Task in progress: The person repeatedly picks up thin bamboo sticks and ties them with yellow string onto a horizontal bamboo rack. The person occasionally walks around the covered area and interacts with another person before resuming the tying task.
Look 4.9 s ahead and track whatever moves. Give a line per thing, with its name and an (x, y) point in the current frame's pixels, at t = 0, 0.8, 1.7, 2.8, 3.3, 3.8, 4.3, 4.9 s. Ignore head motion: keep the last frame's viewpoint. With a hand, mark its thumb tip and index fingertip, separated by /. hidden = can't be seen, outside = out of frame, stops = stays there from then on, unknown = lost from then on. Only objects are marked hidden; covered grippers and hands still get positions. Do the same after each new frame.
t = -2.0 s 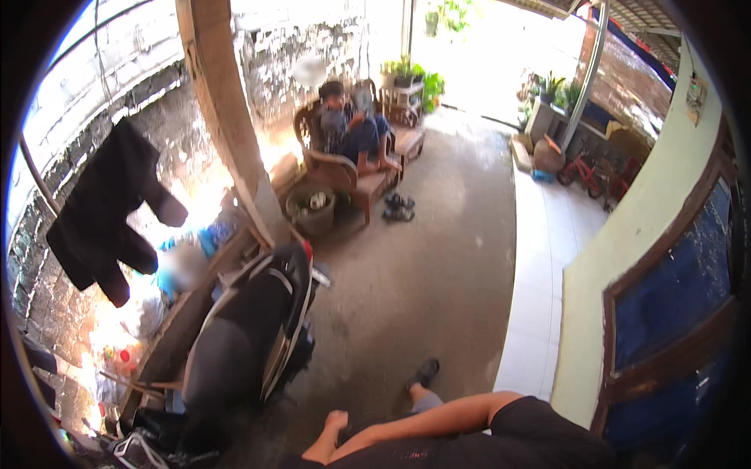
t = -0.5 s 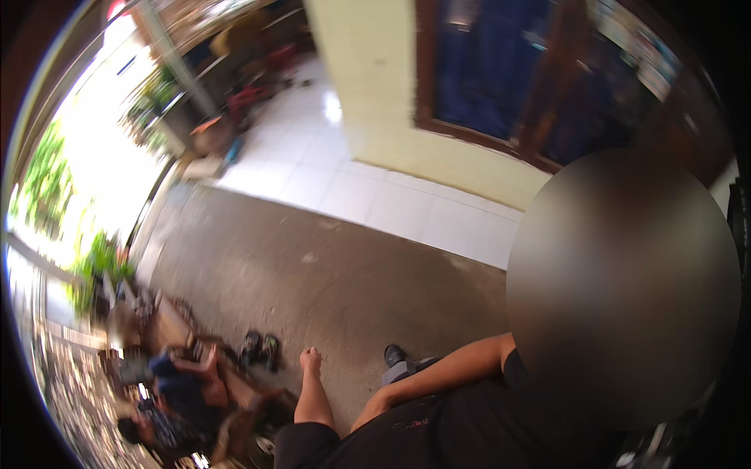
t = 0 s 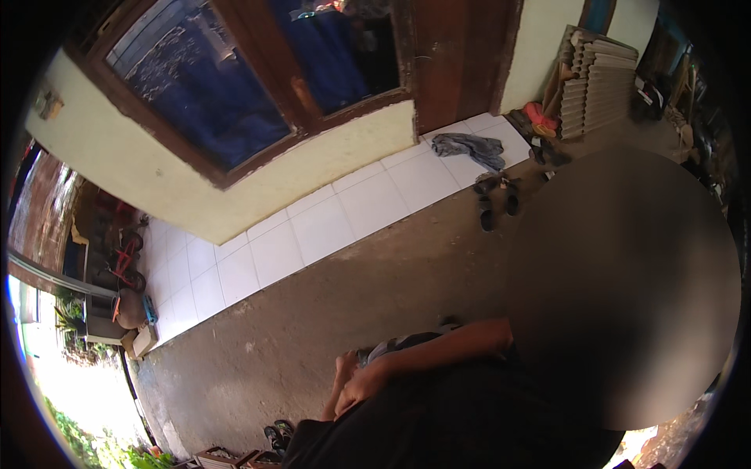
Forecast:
left hand: (360, 362)/(359, 360) (483, 204)/(481, 206) (563, 138)/(561, 141) (623, 99)/(618, 100) (641, 100)/(637, 99) (674, 119)/(671, 118) (688, 138)/(688, 136) (688, 144)/(687, 143)
right hand: (353, 430)/(350, 425) (579, 178)/(577, 183) (621, 214)/(621, 217) (653, 147)/(651, 151) (660, 137)/(658, 140) (676, 139)/(674, 141) (653, 119)/(651, 118) (682, 146)/(679, 146)

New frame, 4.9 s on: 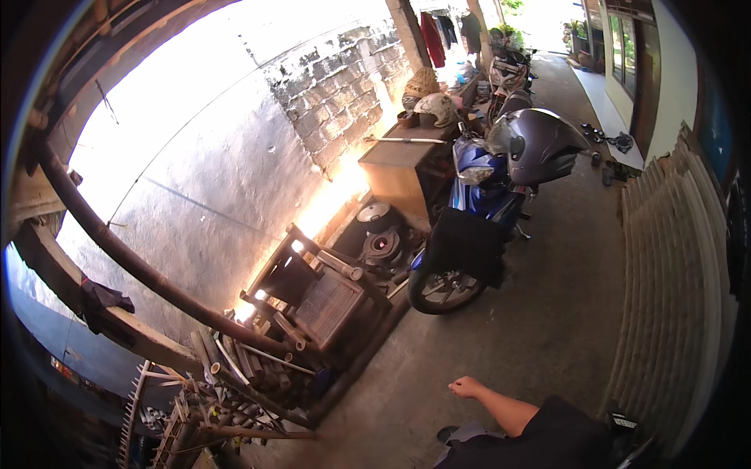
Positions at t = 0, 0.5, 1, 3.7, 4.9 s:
left hand: (379, 453)/(382, 457) (360, 453)/(362, 457) (353, 467)/outside unknown
right hand: (451, 387)/(456, 390) (481, 407)/(483, 414) (408, 464)/(423, 458) (198, 442)/(204, 443) outside

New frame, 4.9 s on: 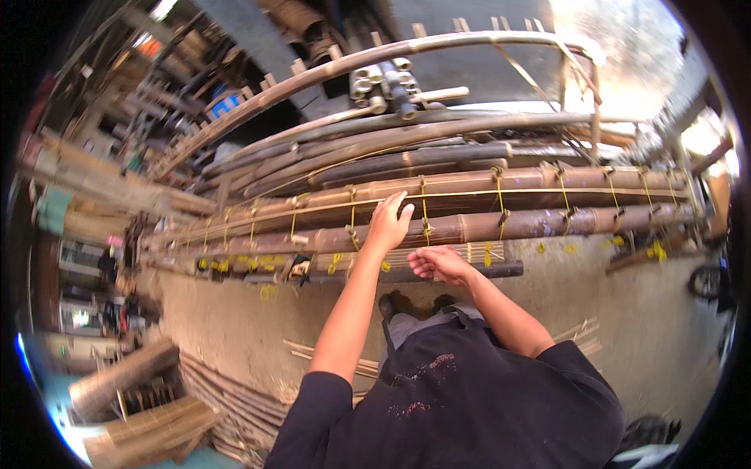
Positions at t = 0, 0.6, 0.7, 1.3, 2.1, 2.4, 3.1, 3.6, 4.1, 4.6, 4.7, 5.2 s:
yellow string bundle: hidden (359, 207) (355, 203) (416, 135) hidden hidden hidden hidden hidden hidden hidden hidden
yellow string bundle: hidden hidden hidden (393, 292) (428, 276) hidden hidden hidden hidden hidden hidden hidden
yellow string bundle: hidden hidden hidden hidden (282, 178) (279, 246) (320, 142) (282, 169) (298, 218) (302, 230) (288, 231) (246, 154)
yellow string bundle: hidden hidden hidden hidden hidden hidden hidden hidden (282, 219) (291, 254) (291, 250) (321, 299)
left hand: (411, 208)/(403, 195) (426, 199)/(427, 191) (424, 200)/(425, 197) (428, 149)/(429, 151) (364, 204)/(367, 201) (358, 203)/(361, 203) (366, 170)/(363, 170) (363, 179)/(362, 175) (329, 220)/(333, 209) (297, 238)/(304, 237) (286, 238)/(292, 241) (254, 173)/(269, 172)
right hand: (423, 249)/(415, 256) (395, 176)/(417, 181) (409, 156)/(421, 171) (403, 262)/(414, 271) (342, 170)/(357, 174) (325, 255)/(333, 258) (318, 171)/(320, 182) (328, 175)/(339, 178) (306, 218)/(305, 233) (311, 250)/(314, 254) (318, 243)/(320, 246) (327, 292)/(336, 287)

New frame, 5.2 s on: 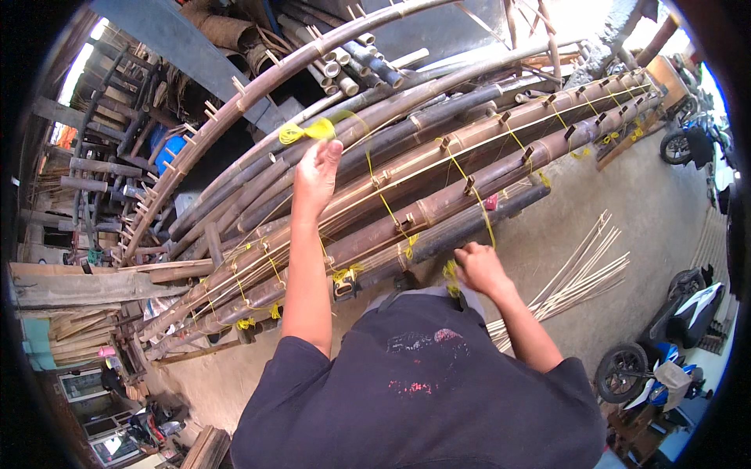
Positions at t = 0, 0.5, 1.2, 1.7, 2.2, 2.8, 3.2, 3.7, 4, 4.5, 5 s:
yellow string bundle: (305, 130) (476, 122) (476, 122) hidden hidden hidden hidden hidden hidden hidden hidden
yellow string bundle: (452, 277) (509, 201) hidden hidden hidden hidden hidden hidden hidden hidden hidden
yellow string bundle: (411, 246) (472, 237) (326, 190) hidden hidden hidden hidden hidden hidden hidden hidden
yellow string bundle: hidden hidden hidden hidden (251, 248) (306, 178) (296, 191) (296, 191) hidden hidden hidden
yellow string bundle: hidden hidden hidden hidden hidden hidden hidden (207, 269) (256, 237) (262, 198) (243, 236)
yellow string bundle: hidden hidden hidden hidden hidden hidden hidden hidden (193, 333) (210, 327) (169, 341)
left hand: (333, 148)/(337, 149) (381, 199)/(377, 193) (379, 188)/(381, 188) (331, 166)/(330, 159) (326, 229)/(322, 223) (311, 196)/(319, 195) (289, 197)/(287, 191) (278, 254)/(278, 243) (277, 253)/(280, 253) (273, 204)/(276, 206) (259, 282)/(255, 272)
right hand: (452, 267)/(457, 258) (408, 200)/(401, 211) (386, 268)/(402, 273) (367, 284)/(368, 277) (277, 226)/(291, 228) (319, 297)/(335, 298) (299, 311)/(295, 302) (243, 240)/(257, 236) (272, 306)/(288, 309) (284, 312)/(292, 311) (245, 285)/(242, 288)

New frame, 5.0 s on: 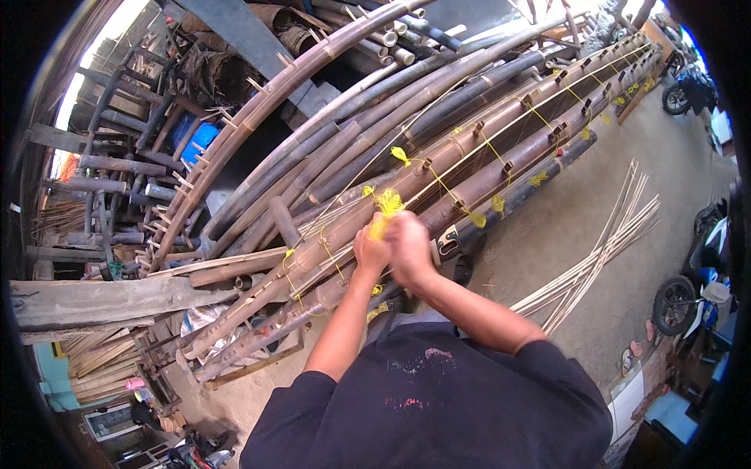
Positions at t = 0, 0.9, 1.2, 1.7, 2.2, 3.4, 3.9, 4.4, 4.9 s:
yellow string bundle: (386, 211) (375, 166) (384, 178) (384, 178) (384, 178) (384, 178) hidden hidden hidden
yellow string bundle: hidden hidden (367, 290) (315, 251) (319, 190) (333, 220) hidden hidden hidden
yellow string bundle: hidden hidden hidden hidden hidden hidden (321, 340) (441, 283) hidden
left hand: (395, 228)/(386, 219) (363, 169)/(363, 170) (326, 226)/(323, 223) (343, 255)/(344, 251) (319, 207)/(326, 208) (308, 283)/(312, 283) (283, 251)/(291, 256) (287, 228)/(291, 230) (391, 186)/(379, 188)
right hand: (402, 219)/(393, 226) (397, 284)/(405, 279) (367, 296)/(360, 295) (308, 223)/(323, 225) (343, 319)/(363, 319) (265, 261)/(283, 251) (307, 334)/(321, 330) (432, 275)/(422, 277) (472, 292)/(470, 292)

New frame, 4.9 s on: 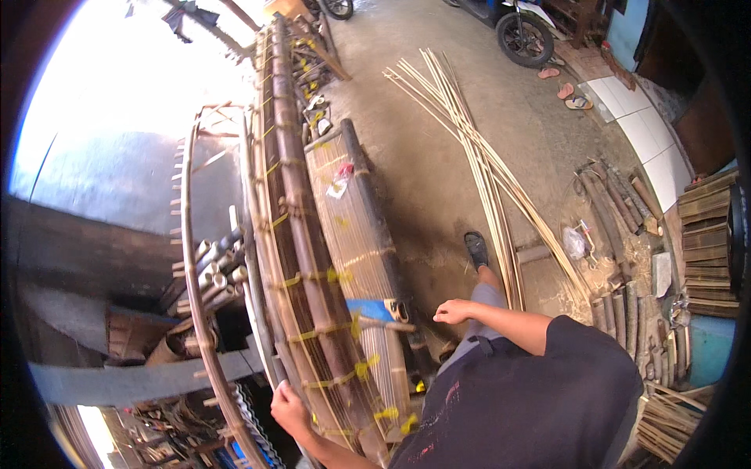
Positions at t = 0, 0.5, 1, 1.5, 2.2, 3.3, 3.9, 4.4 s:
thin bamboo stick: hidden hidden (489, 166) (440, 84) (282, 68) (257, 84) (268, 63) (263, 66)
left hand: (289, 383)/(292, 387) (501, 247)/(495, 244) (506, 222)/(502, 223) (485, 219)/(480, 218) (327, 180)/(329, 184) (256, 90)/(250, 96) (269, 53)/(268, 55) (269, 52)/(268, 55)
right hand: (434, 319)/(438, 317) (491, 194)/(491, 198) (506, 183)/(509, 182) (499, 133)/(503, 136) (290, 94)/(290, 103) (353, 70)/(355, 75) (327, 44)/(328, 48) (283, 42)/(283, 45)

